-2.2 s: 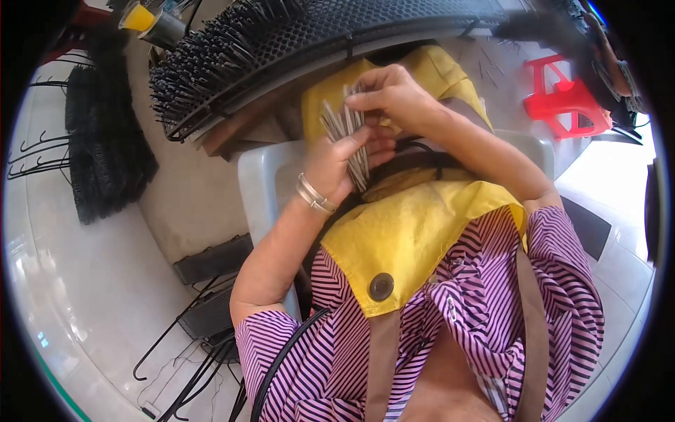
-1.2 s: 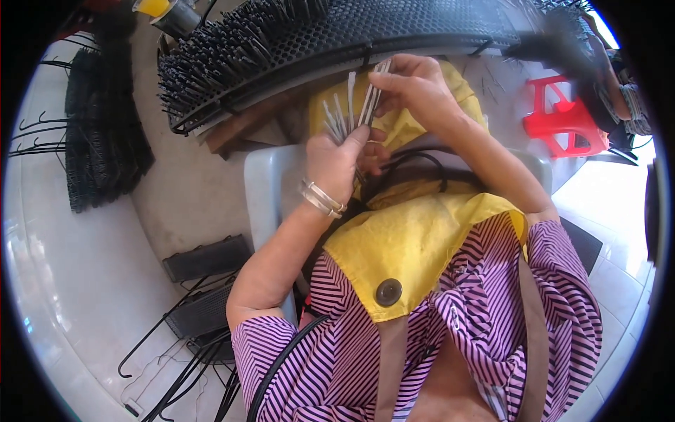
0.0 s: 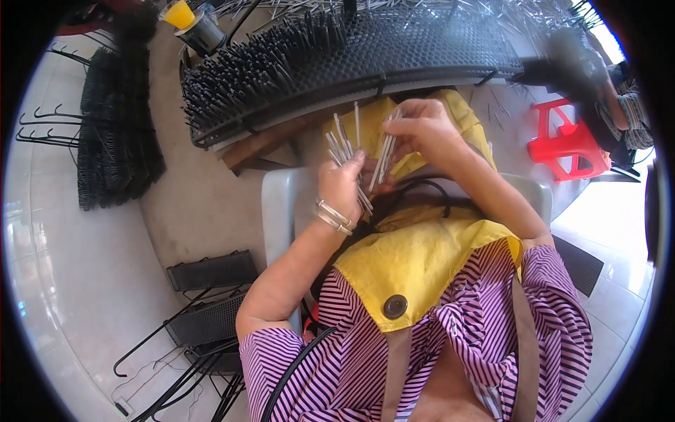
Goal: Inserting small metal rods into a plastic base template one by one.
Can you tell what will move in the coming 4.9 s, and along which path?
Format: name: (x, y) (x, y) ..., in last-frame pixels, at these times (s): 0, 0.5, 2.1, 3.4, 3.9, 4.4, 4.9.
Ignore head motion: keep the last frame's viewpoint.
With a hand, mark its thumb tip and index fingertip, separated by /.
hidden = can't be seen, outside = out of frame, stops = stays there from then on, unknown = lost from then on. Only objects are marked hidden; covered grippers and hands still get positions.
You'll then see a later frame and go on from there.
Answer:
bundle of metal rods: (349, 160) (353, 163) (355, 160) hidden (356, 163) (353, 157) (363, 166)
small bunch of metal rods: (385, 150) (352, 39) hidden hidden hidden hidden hidden
right hand: (389, 120)/(388, 119) (367, 19)/(368, 19) (307, 27)/(309, 24) (304, 29)/(301, 22) (309, 30)/(314, 24) (328, 17)/(336, 15) (385, 103)/(378, 100)

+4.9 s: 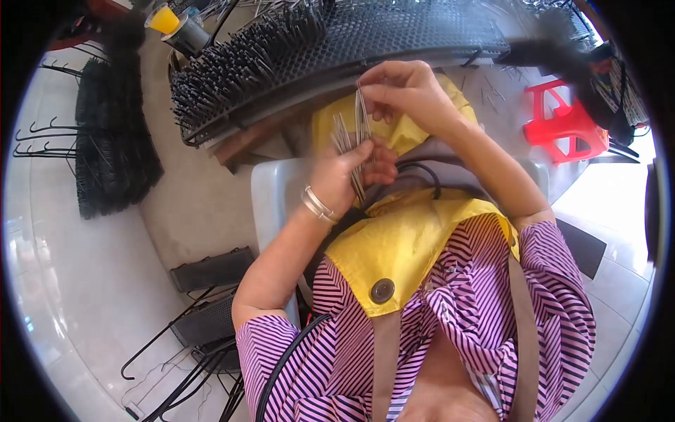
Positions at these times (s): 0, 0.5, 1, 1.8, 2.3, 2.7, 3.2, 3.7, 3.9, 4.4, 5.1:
bundle of metal rods: (349, 154) (339, 151) (342, 151) (346, 156) (361, 167) (361, 168) (363, 169) (361, 169) (363, 170) (368, 175) (345, 160)
thin metal rod: (360, 111) (368, 84) hidden hidden hidden hidden hidden hidden hidden hidden hidden
few thin metal rods: hidden hidden hidden (354, 118) (337, 20) hidden hidden hidden hidden hidden hidden
left hand: (368, 140)/(381, 141) (353, 137)/(365, 136) (354, 138)/(366, 134) (360, 136)/(377, 132) (374, 151)/(383, 150) (374, 150)/(382, 151) (374, 150)/(382, 153) (372, 152)/(383, 152) (371, 151)/(384, 149) (382, 157)/(394, 150) (363, 141)/(373, 145)
right hand: (366, 90)/(361, 87) (369, 55)/(369, 45) (325, 1)/outside (344, 97)/(345, 96) outside (331, 11)/(328, 7) (340, 28)/(331, 22) (305, 24)/(316, 23) (313, 31)/(327, 31) (362, 146)/(367, 152) (364, 100)/(363, 100)

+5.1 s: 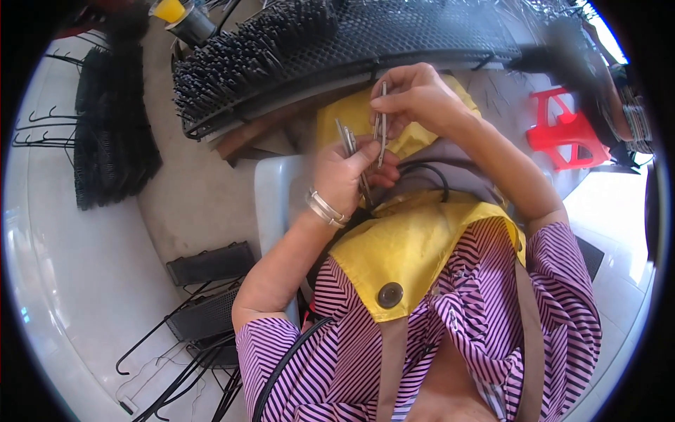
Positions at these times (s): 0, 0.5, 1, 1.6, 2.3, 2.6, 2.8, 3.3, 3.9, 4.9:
bundle of metal rods: (353, 158) (366, 161) (363, 150) (349, 129) (347, 139) (350, 140) (355, 139) (355, 140) (354, 140) (306, 30)
few thin metal rods: (381, 124) (306, 28) hidden hidden hidden hidden hidden hidden hidden hidden
few thin metal rods: hidden hidden hidden hidden (384, 100) (329, 24) (316, 23) hidden hidden hidden
left hand: (373, 139)/(382, 143) (375, 153)/(377, 148) (370, 142)/(377, 138) (356, 128)/(367, 118) (359, 134)/(375, 133) (356, 137)/(370, 132) (361, 137)/(376, 133) (364, 140)/(377, 133) (361, 139)/(376, 134) (351, 127)/(365, 120)
right hand: (376, 97)/(375, 97) (314, 3)/(318, 6) (276, 30)/(285, 24) (301, 50)/(314, 42) (378, 69)/(380, 78) outside outside/(327, 0) (301, 21)/(305, 14) (286, 22)/(294, 15) (307, 4)/(313, 6)

